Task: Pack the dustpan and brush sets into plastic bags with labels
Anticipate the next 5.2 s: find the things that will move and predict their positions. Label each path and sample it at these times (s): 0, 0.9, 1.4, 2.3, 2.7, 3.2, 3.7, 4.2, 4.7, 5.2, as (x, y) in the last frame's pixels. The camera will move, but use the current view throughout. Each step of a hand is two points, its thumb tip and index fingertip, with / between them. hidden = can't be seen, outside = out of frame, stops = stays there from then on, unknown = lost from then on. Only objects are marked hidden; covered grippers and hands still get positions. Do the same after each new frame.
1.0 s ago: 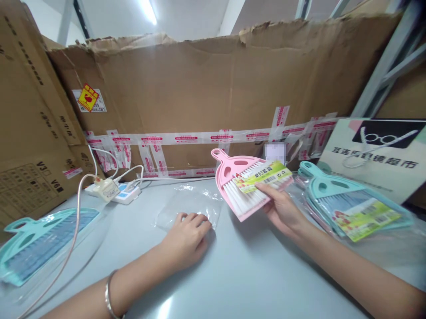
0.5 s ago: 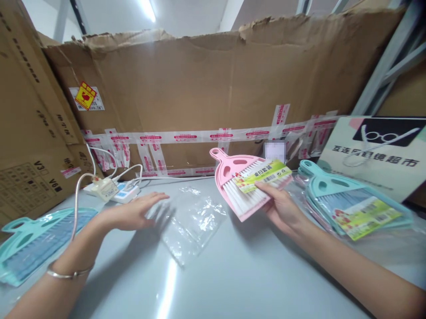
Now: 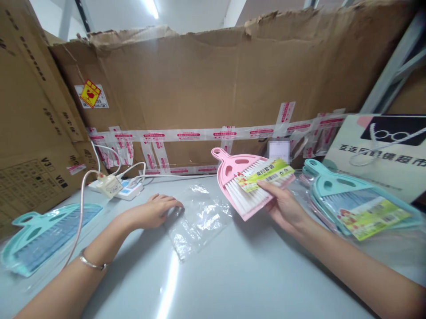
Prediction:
pink dustpan: (246, 187) (235, 228) (216, 234) (235, 198) (224, 206) (214, 202) (220, 215) (212, 200) (217, 200) (221, 218)
pink brush with white bristles: (242, 176) (229, 205) (212, 215) (229, 185) (218, 191) (210, 190) (214, 201) (210, 191) (215, 191) (218, 206)
yellow-green paper label: (266, 176) (260, 200) (235, 207) (247, 203) (231, 213) (218, 212) (218, 214) (211, 199) (217, 197) (221, 219)
clear plastic bag: (198, 222) (179, 196) (176, 178) (222, 176) (222, 180) (211, 186) (218, 203) (213, 197) (217, 200) (221, 220)
left hand: (163, 214)/(184, 211) (167, 189)/(170, 191) (178, 196)/(182, 199) (187, 192)/(186, 194) (216, 213)/(202, 200) (204, 209)/(192, 196) (204, 211)/(194, 206) (199, 209)/(184, 195) (199, 224)/(200, 211) (197, 235)/(185, 252)
right hand: (256, 181)/(256, 172) (253, 200)/(243, 193) (231, 213)/(223, 207) (238, 206)/(242, 190) (229, 212)/(227, 198) (238, 199)/(249, 193) (232, 206)/(231, 204) (238, 210)/(238, 194) (241, 219)/(231, 209) (252, 230)/(264, 240)

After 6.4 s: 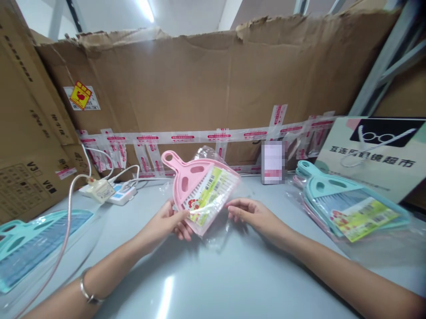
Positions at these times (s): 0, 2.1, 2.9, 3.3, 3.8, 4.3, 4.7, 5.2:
pink dustpan: (198, 191) (226, 182) (155, 199) (157, 198) (159, 202) (162, 200) (163, 199) (164, 215)
pink brush with white bristles: (196, 183) (225, 172) (207, 187) (197, 209) (202, 208) stops
yellow-green paper label: (209, 195) (250, 209) stops
teal dustpan: (346, 200) (346, 200) (346, 200) (346, 200) (346, 200) (334, 204) (317, 192) (215, 216)
teal brush with blue bristles: (335, 191) (335, 191) (335, 191) (335, 191) (335, 191) (327, 194) (313, 181) (212, 200)
clear plastic bag: (358, 215) (358, 215) (358, 215) (358, 215) (358, 215) (339, 210) (324, 199) (223, 220)
right hand: (227, 208)/(226, 212) (249, 186)/(249, 176) (205, 201)/(204, 202) (201, 217)/(198, 218) (328, 175)/(334, 171) (333, 174)/(331, 173) (324, 157)/(318, 157) (218, 163)/(214, 167)

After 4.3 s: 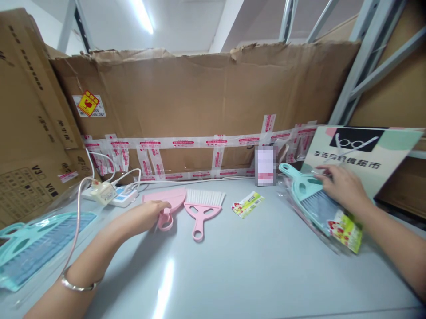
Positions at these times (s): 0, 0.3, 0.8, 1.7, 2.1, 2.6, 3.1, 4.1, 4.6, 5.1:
pink dustpan: (166, 200) (167, 199) (168, 215) stops
teal dustpan: (316, 199) (300, 189) (218, 208) (212, 223) (215, 219) (201, 223) (186, 206) (169, 194) stops
teal brush with blue bristles: (311, 192) (299, 181) (214, 197) (210, 212) (213, 207) (200, 212) (196, 204) (217, 200) stops
clear plastic bag: (321, 206) (307, 196) (224, 213) (190, 190) (79, 186) (59, 199) stops
yellow-green paper label: (346, 230) (346, 230) (346, 230) (346, 230) (346, 230) (346, 230) (346, 230) (332, 228) (283, 196) (256, 216)
left hand: (152, 218)/(169, 218) (152, 215)/(171, 213) (193, 202)/(189, 188) (173, 187)/(166, 187) (82, 166)/(26, 147) (181, 204)/(183, 184) (182, 206)/(180, 187) (149, 209)/(163, 211) (156, 209)/(168, 212) (165, 207)/(170, 212)
right hand: (317, 176)/(315, 175) (308, 161)/(303, 160) (217, 165)/(214, 169) (225, 210)/(226, 200) (233, 196)/(232, 196) (216, 200)/(216, 184) (191, 203)/(187, 197) (296, 201)/(300, 194) (281, 216)/(274, 207) (335, 193)/(348, 199)

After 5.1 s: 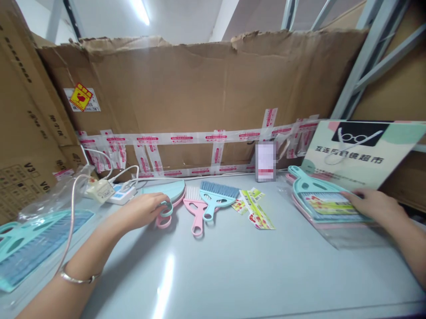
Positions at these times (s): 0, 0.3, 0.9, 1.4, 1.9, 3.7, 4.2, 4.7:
teal dustpan: (166, 192) (166, 194) (163, 201) stops
teal dustpan: (325, 197) (323, 191) (202, 197) (195, 188) (217, 187) (166, 194) (167, 192) (158, 195)
teal brush with blue bristles: (317, 189) (316, 181) (198, 186) (189, 179) (211, 179) (206, 197) (211, 195) (211, 195)
clear plastic bag: (334, 211) (331, 202) (210, 211) (200, 202) hidden (45, 183) stops
yellow-green paper label: (331, 205) (330, 198) (206, 201) (201, 192) (227, 180) (263, 199) stops
pink dustpan: hidden (330, 208) (330, 208) (330, 208) (330, 208) (330, 208) (326, 206) (285, 184)
pink brush with white bristles: hidden hidden (319, 198) (319, 198) (319, 198) (319, 198) (317, 196) (279, 173)
clear plastic bag: hidden hidden (339, 218) (339, 218) (339, 218) (339, 218) (335, 217) (292, 198)
yellow-green label with white back: hidden hidden (333, 209) (333, 209) (333, 209) (333, 209) (332, 209) (296, 181)
left hand: (163, 205)/(169, 210) (159, 207)/(161, 218) (183, 190)/(179, 183) (177, 186)/(168, 181) unknown
right hand: (336, 188)/(348, 194) (348, 176)/(349, 180) (219, 171)/(220, 174) (211, 188)/(211, 190) (231, 181)/(227, 180) (230, 208)/(209, 191) (325, 200)/(354, 206) (291, 169)/(293, 178)

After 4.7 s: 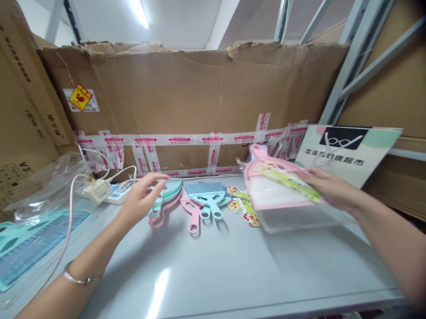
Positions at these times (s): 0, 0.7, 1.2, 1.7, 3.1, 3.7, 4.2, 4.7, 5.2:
pink dustpan: (276, 183) (183, 188) (192, 187) (194, 201) (259, 154) (207, 194) (161, 170) (166, 190) (149, 178)
pink brush with white bristles: (271, 174) (180, 179) (188, 178) (189, 193) (255, 147) (200, 188) (230, 161) (199, 196) (202, 197)
clear plastic bag: (283, 197) (188, 196) (198, 197) (200, 205) (91, 164) (80, 167) stops
yellow-green label with white back: (286, 181) (185, 179) (195, 179) (200, 196) (253, 203) (266, 249) stops
left hand: (167, 182)/(170, 179) (167, 182)/(159, 188) (171, 181)/(160, 193) (154, 171)/(160, 180) (70, 157)/(10, 141) (183, 182)/(184, 170) (160, 175)/(147, 171) (170, 195)/(161, 196) (140, 171)/(136, 169)
right hand: (283, 170)/(284, 178) (211, 183)/(220, 181) (215, 183)/(227, 181) (215, 190)/(215, 186) (276, 155)/(287, 152) (221, 181)/(222, 176) (225, 173)/(217, 170) (207, 199)/(195, 195) (217, 193)/(205, 188)

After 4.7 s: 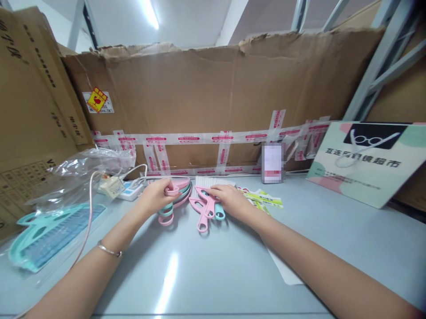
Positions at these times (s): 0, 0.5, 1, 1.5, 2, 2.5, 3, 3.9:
pink dustpan: (176, 188) (160, 174) (193, 226) (213, 210) (190, 185) (206, 217) (214, 223) (215, 222)
pink brush with white bristles: (208, 195) (211, 196) (213, 201) (214, 206) (216, 211) (269, 146) (208, 219) (212, 209)
left hand: (179, 193)/(171, 194) (151, 169)/(147, 167) (155, 186)/(155, 183) (195, 202)/(198, 185) (168, 176)/(170, 172) (189, 197)/(197, 190) (197, 196)/(201, 199) (201, 200)/(206, 199)
right hand: (216, 198)/(204, 194) (226, 193)/(214, 187) (220, 198)/(214, 174) (227, 194)/(233, 195) (227, 205)/(220, 202) (285, 146)/(281, 145) (216, 205)/(216, 208) (221, 193)/(227, 199)

